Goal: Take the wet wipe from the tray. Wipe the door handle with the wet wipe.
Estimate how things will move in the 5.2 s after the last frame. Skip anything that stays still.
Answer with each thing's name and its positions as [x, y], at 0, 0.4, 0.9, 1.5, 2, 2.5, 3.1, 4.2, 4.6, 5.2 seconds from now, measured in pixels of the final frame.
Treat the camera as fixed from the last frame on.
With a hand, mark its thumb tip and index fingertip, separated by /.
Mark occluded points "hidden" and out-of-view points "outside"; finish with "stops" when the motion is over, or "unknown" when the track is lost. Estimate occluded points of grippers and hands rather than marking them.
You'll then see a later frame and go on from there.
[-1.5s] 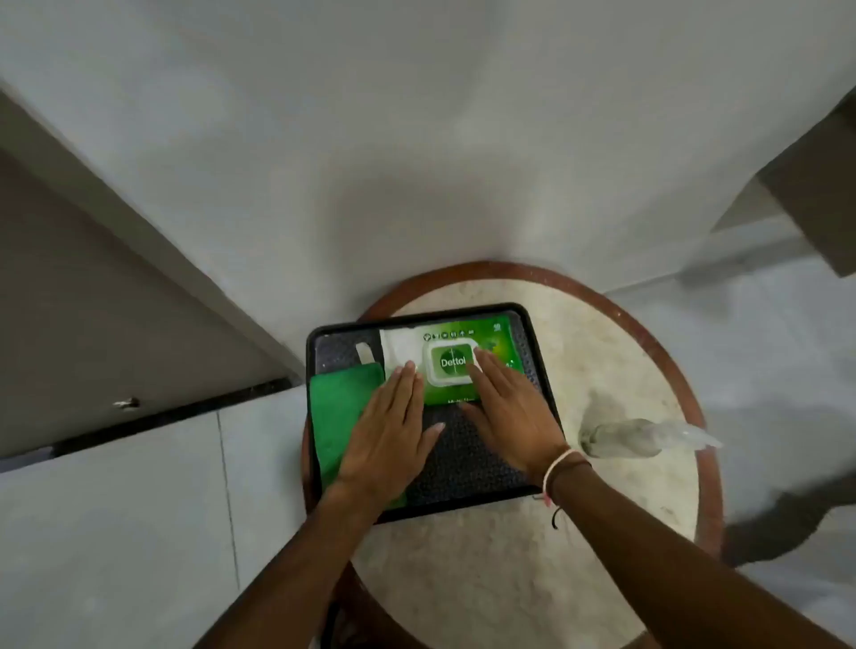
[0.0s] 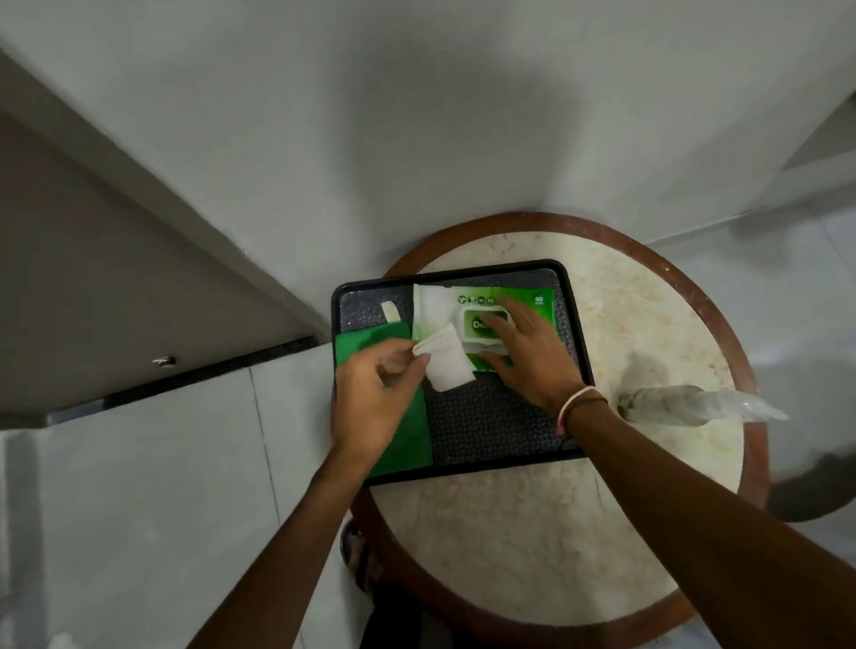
white wet wipe: [445, 359] [184, 262] hidden hidden hidden hidden hidden hidden hidden hidden
left hand: [419, 357]/[422, 348] [18, 220]/outside unknown
right hand: [480, 347]/[484, 314] [227, 210]/[210, 228] unknown

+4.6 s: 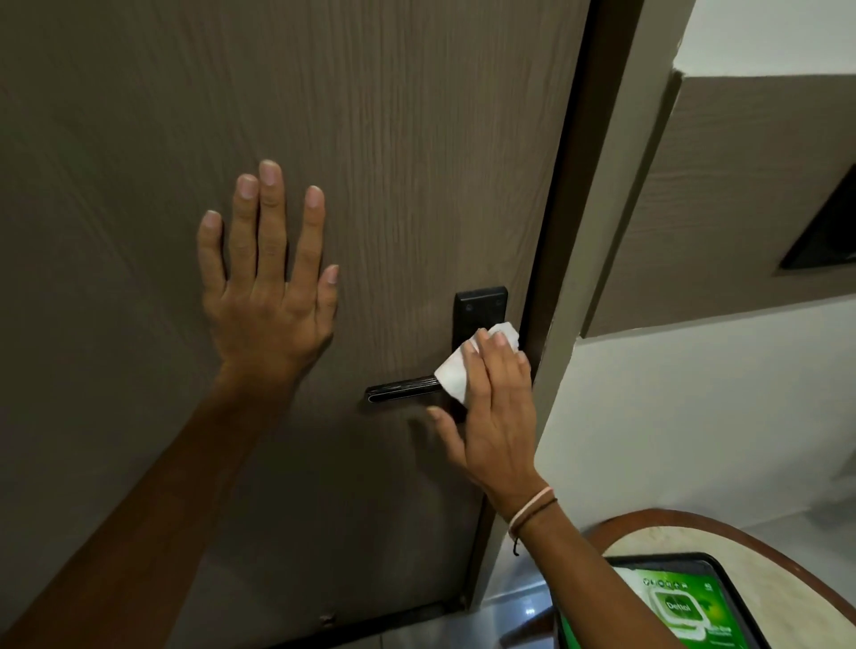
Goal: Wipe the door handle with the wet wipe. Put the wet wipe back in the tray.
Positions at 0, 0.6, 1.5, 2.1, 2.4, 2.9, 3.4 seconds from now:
white wet wipe: [475, 360] [481, 371] [398, 379] [472, 369] [382, 399] [485, 440] [709, 576]
left hand: [318, 256]/[291, 189] [319, 260]/[291, 189] [319, 258]/[295, 192] [320, 258]/[296, 190] [323, 257]/[296, 188] [415, 375]/[402, 345] [708, 626]/[685, 594]
right hand: [428, 392]/[469, 342] [444, 381]/[495, 344] [365, 409]/[382, 365] [463, 400]/[493, 365] [369, 434]/[385, 386] [512, 434]/[497, 424] [766, 585]/[757, 583]

